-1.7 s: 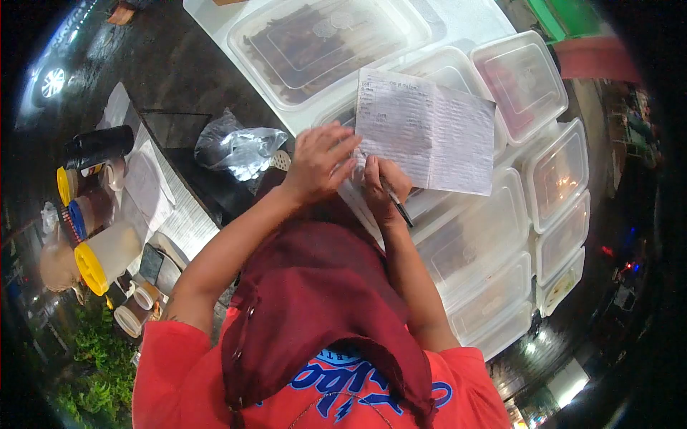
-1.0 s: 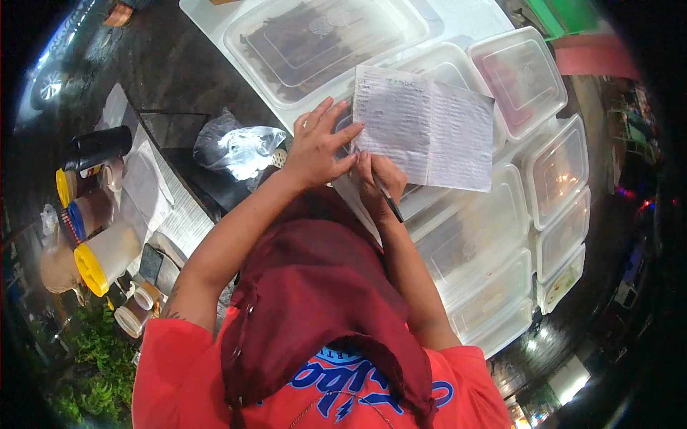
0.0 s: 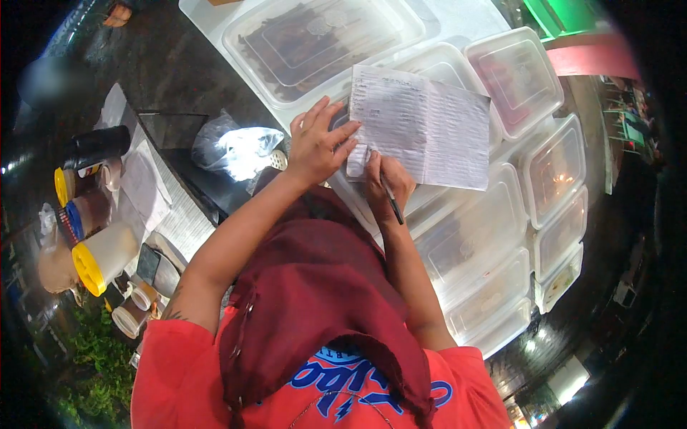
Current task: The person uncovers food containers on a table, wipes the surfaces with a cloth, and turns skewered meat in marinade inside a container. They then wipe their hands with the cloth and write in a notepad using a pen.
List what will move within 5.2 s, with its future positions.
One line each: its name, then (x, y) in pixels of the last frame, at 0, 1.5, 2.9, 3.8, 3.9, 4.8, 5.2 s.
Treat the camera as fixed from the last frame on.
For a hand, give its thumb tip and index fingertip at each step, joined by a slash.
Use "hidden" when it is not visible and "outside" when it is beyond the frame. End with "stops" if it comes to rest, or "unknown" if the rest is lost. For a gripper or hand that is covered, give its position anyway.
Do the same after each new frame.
black pen: (390, 195) (425, 195) (420, 174) (422, 165) (446, 168) stops
right hand: (375, 154)/(377, 169) (422, 159)/(418, 172) (388, 146)/(399, 163) (385, 161)/(395, 171) (403, 150)/(403, 163) (414, 145)/(425, 163) (408, 158)/(420, 169)

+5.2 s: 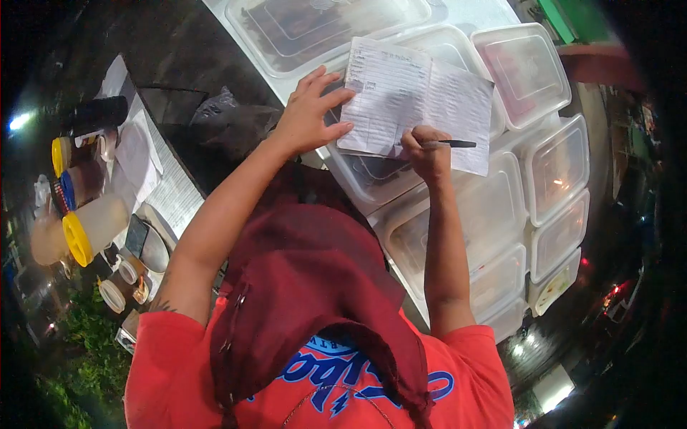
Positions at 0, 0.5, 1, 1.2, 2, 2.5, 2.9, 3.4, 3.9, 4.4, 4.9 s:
black pen: (440, 144) (436, 144) (446, 139) (406, 130) (391, 133) (390, 134) (392, 134) (395, 133) (396, 132) (396, 132) (428, 126)
right hand: (405, 134)/(416, 146) (404, 144)/(416, 152) (411, 107)/(406, 114) (368, 103)/(369, 112) (355, 106)/(367, 124) (354, 106)/(368, 124) (356, 107)/(370, 124) (359, 108)/(372, 125) (360, 106)/(374, 124) (366, 106)/(377, 122) (390, 101)/(397, 119)

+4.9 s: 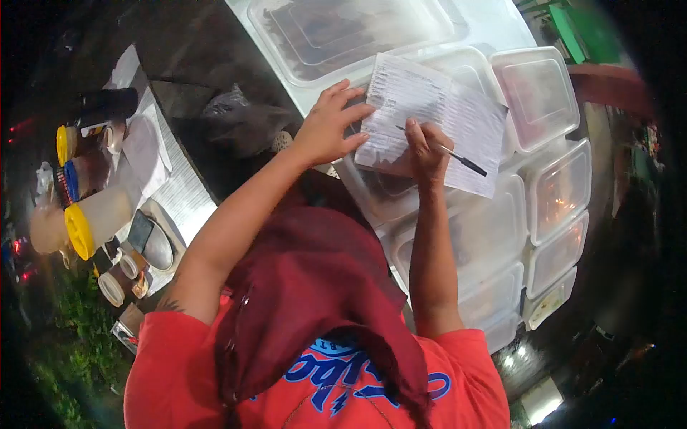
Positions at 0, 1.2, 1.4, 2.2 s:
black pen: (445, 150) (435, 160) (443, 161) (435, 157)

